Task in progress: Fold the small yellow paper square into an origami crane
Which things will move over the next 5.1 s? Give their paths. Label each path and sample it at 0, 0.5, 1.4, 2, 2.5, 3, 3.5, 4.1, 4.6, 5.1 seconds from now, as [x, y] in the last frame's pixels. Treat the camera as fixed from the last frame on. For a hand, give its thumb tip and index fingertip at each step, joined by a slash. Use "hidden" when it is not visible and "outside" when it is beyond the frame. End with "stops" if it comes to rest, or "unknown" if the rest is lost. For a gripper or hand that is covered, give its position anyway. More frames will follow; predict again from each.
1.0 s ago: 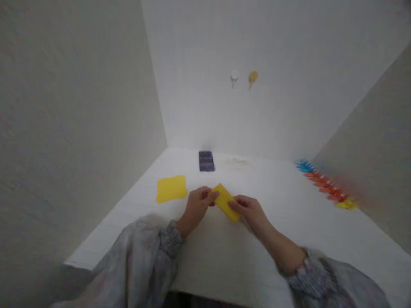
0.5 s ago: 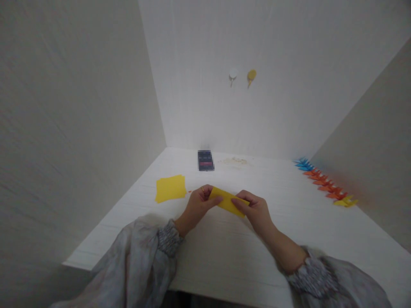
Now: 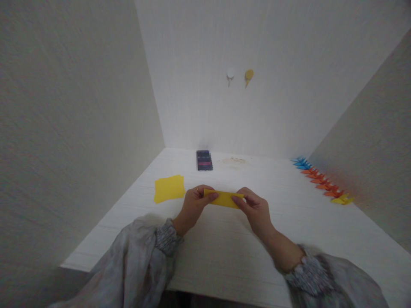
small yellow folded paper: [224, 199] [224, 200] [224, 199] [223, 205] [222, 211] [223, 213] [224, 212] [226, 216] [223, 208] [223, 206]
left hand: [217, 195]/[216, 193] [218, 196]/[215, 193] [217, 194]/[215, 192] [212, 205]/[215, 209] [208, 212]/[216, 217] [215, 214]/[226, 208] [217, 215]/[223, 213] [217, 216]/[225, 213] [220, 208]/[218, 194] [221, 208]/[217, 194]
right hand: [235, 198]/[235, 202] [235, 198]/[235, 202] [234, 198]/[235, 203] [233, 206]/[230, 210] [236, 215]/[230, 219] [236, 216]/[228, 219] [239, 217]/[229, 216] [230, 214]/[231, 210] [227, 208]/[229, 204] [226, 211]/[228, 204]

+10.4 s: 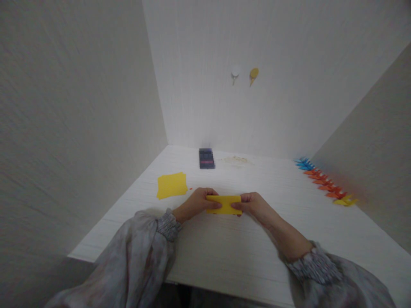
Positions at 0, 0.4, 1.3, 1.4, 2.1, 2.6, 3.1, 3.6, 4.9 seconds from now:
small yellow folded paper: [225, 204] [225, 205] [226, 207] [226, 207] [226, 208] [220, 215] [227, 207] [235, 201] [226, 193]
left hand: [222, 207]/[220, 202] [222, 207]/[220, 202] [223, 208]/[221, 204] [223, 208]/[221, 204] [224, 203]/[225, 203] [223, 202]/[223, 206] [218, 198]/[218, 202] [209, 187]/[209, 193] [222, 191]/[220, 192]
right hand: [231, 204]/[231, 207] [231, 205]/[233, 208] [232, 197]/[230, 202] [233, 197]/[230, 202] [233, 199]/[230, 203] [226, 203]/[224, 210] [233, 198]/[231, 203] [241, 192]/[239, 196] [230, 197]/[229, 201]

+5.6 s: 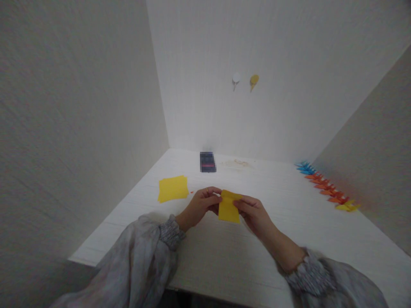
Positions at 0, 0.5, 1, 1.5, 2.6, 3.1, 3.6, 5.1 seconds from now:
small yellow folded paper: [229, 206] [230, 202] [228, 206] [230, 202] [229, 205] [229, 206] [229, 207] [223, 214]
left hand: [222, 199]/[224, 196] [226, 200]/[226, 201] [228, 206]/[231, 203] [226, 202]/[223, 193] [228, 201]/[221, 192] [228, 201]/[221, 193] [228, 202]/[222, 193] [223, 208]/[221, 208]
right hand: [235, 203]/[229, 196] [239, 203]/[230, 198] [230, 202]/[227, 196] [233, 200]/[233, 200] [231, 202]/[230, 204] [230, 202]/[231, 204] [230, 204]/[230, 206] [229, 210]/[230, 211]

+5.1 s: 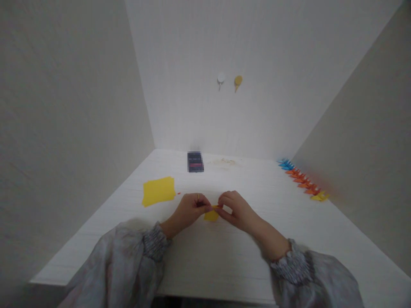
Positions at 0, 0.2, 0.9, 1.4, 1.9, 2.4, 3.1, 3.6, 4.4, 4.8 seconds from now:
small yellow folded paper: [212, 215] [213, 217] [216, 208] [217, 208] [213, 205] [215, 206] [218, 205] [218, 204] [217, 207] [217, 208]
left hand: [212, 208]/[210, 209] [213, 209]/[210, 210] [213, 204]/[210, 206] [213, 203]/[210, 205] [211, 204]/[210, 206] [212, 205]/[212, 208] [214, 201]/[210, 203] stops
right hand: [218, 210]/[219, 211] [218, 212]/[220, 213] [221, 203]/[219, 205] [222, 202]/[221, 205] [222, 203]/[221, 203] [222, 203]/[223, 203] [225, 200]/[222, 201] stops

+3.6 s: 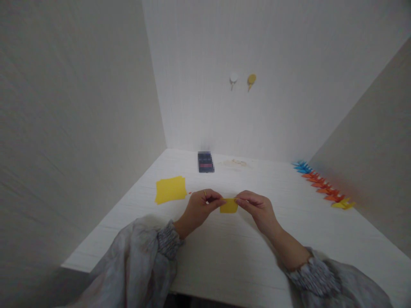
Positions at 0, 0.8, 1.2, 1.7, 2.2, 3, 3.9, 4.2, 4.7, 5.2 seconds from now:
small yellow folded paper: [229, 206] [228, 208] [228, 210] [229, 216] [226, 209] [224, 216] [225, 210] [225, 210] [224, 209] [219, 203]
left hand: [225, 202]/[222, 201] [225, 204]/[221, 203] [225, 204]/[221, 204] [228, 207]/[226, 207] [224, 202]/[221, 203] [225, 203]/[221, 205] [226, 204]/[224, 201] [225, 203]/[222, 202] [223, 201]/[220, 201] [217, 196]/[216, 196]
right hand: [237, 201]/[235, 203] [238, 203]/[233, 205] [237, 203]/[235, 206] [234, 206]/[232, 211] [230, 203]/[229, 208] [228, 206]/[227, 212] [231, 204]/[229, 208] [230, 204]/[229, 207] [231, 203]/[231, 207] [243, 195]/[243, 200]

